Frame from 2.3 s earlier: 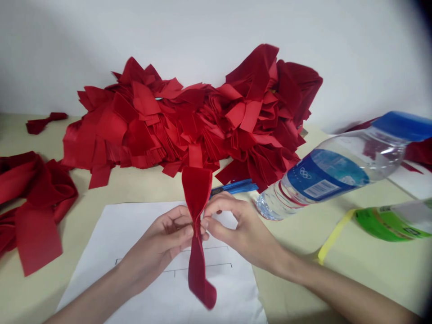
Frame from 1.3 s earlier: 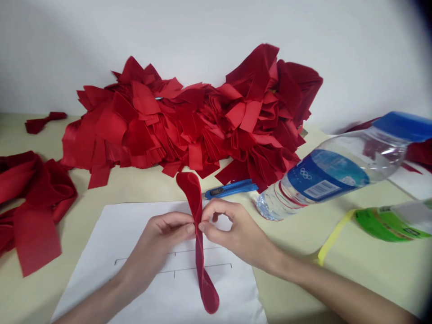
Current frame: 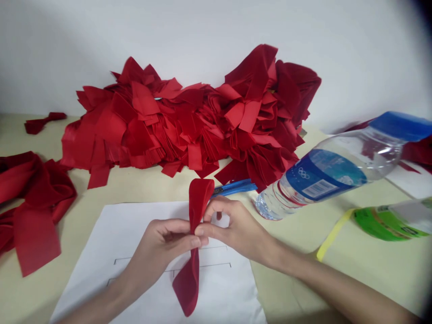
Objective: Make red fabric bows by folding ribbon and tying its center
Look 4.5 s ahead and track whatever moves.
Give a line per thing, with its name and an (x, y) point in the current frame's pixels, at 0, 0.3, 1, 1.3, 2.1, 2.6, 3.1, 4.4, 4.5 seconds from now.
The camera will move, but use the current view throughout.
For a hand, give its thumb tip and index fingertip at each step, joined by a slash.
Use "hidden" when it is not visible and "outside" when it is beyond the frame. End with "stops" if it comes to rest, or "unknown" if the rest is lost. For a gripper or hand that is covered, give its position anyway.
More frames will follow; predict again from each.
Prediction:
red fabric ribbon strip: (194, 243) (190, 229) (200, 220) (197, 222) (194, 218) (191, 200) (189, 198) (184, 199) (181, 205)
left hand: (204, 237)/(207, 235) (195, 227)/(197, 246) (195, 235)/(190, 245) (187, 235)/(188, 244) (188, 231)/(188, 235) (165, 204)/(167, 202) (154, 198)/(156, 193) (143, 199)/(147, 192) (136, 206)/(140, 200)
right hand: (195, 227)/(207, 231) (199, 228)/(200, 226) (206, 211)/(206, 213) (203, 214)/(203, 217) (220, 198)/(217, 190) (219, 190)/(222, 187) (219, 192)/(223, 189) (221, 196)/(223, 194) (221, 203)/(222, 202)

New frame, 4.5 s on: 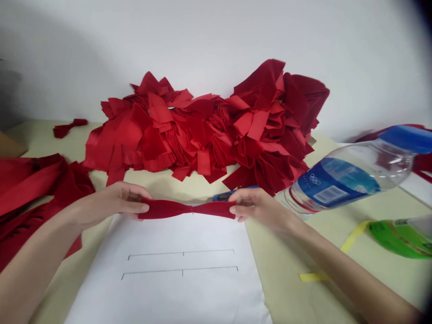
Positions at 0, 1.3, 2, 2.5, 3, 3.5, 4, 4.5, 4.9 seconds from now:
red fabric ribbon strip: (191, 209) (185, 242) (188, 240) (188, 231) (196, 209) (198, 200) (197, 200) (198, 199) (199, 205)
left hand: (150, 207)/(153, 202) (136, 245)/(132, 237) (191, 242)/(188, 234) (173, 235)/(188, 232) (169, 217)/(175, 204) (163, 197)/(154, 201) (154, 180)/(156, 193) unknown
right hand: (229, 209)/(230, 207) (229, 239)/(229, 229) (230, 239)/(227, 230) (228, 231)/(228, 221) (237, 201)/(239, 201) (238, 198)/(239, 196) (240, 194)/(236, 193) (242, 191)/(236, 191) (236, 201)/(238, 200)

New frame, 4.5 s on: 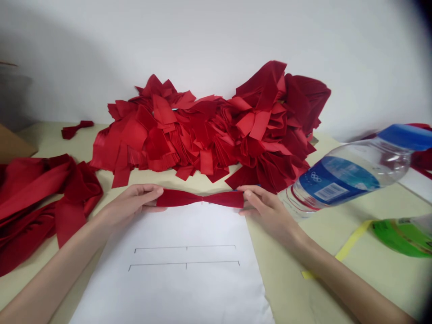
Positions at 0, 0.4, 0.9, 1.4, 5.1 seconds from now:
red fabric ribbon strip: (201, 198) (203, 203) (198, 226) (209, 240) (205, 276)
right hand: (245, 190)/(238, 190) (239, 199)/(241, 199) (236, 203)/(230, 200) (214, 235)/(217, 246) (216, 290)/(226, 279)

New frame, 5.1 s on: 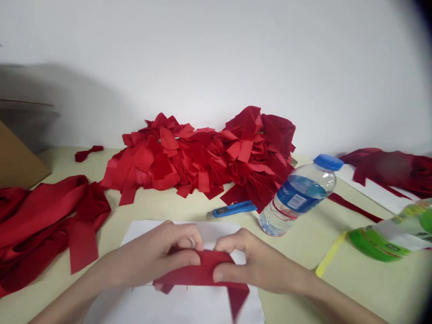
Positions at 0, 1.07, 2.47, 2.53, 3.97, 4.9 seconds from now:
red fabric ribbon strip: (204, 269) (246, 234) (204, 258) (203, 250) (207, 226) (201, 236)
left hand: (199, 259)/(196, 262) (178, 226)/(179, 232) (172, 244)/(178, 248) (167, 235)/(171, 238) (171, 224)/(164, 231) (169, 229)/(169, 237)
right hand: (213, 275)/(221, 273) (299, 234)/(304, 228) (226, 272)/(231, 271) (233, 261)/(235, 262) (247, 218)/(253, 227) (247, 222)/(246, 223)

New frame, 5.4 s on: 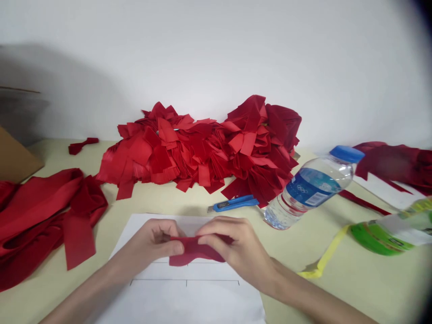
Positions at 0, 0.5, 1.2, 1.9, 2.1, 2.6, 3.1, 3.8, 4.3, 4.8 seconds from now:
red fabric ribbon strip: (193, 249) (191, 239) (201, 239) (194, 239) (192, 241) (189, 243) (190, 242) (197, 239) (194, 239) (188, 242)
right hand: (201, 235)/(197, 241) (266, 228)/(261, 231) (226, 231)/(221, 232) (200, 227)/(194, 227) (195, 228)/(190, 229) (195, 233)/(192, 233) (197, 233)/(195, 234) (215, 212)/(212, 212) (203, 246)/(200, 249) (196, 249)/(195, 252)

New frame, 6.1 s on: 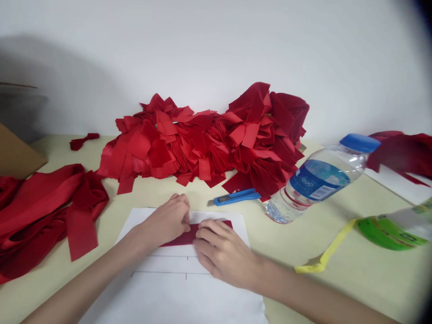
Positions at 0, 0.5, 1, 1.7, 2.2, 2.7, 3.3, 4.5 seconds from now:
red fabric ribbon strip: (188, 236) (187, 242) (184, 256) (185, 256) (184, 255) (191, 254) (193, 242) (200, 245)
left hand: (186, 223)/(187, 227) (187, 235)/(184, 236) (182, 245)/(181, 247) (184, 246)/(182, 247) (183, 246)/(182, 247) (187, 237)/(186, 248) (193, 238)/(198, 245) (191, 254)/(197, 260)
right hand: (199, 249)/(198, 251) (203, 289)/(201, 286) (212, 309)/(210, 305) (214, 309)/(212, 311) (213, 292)/(208, 282) (205, 250)/(202, 241) (204, 238)/(205, 245) (207, 267)/(209, 254)

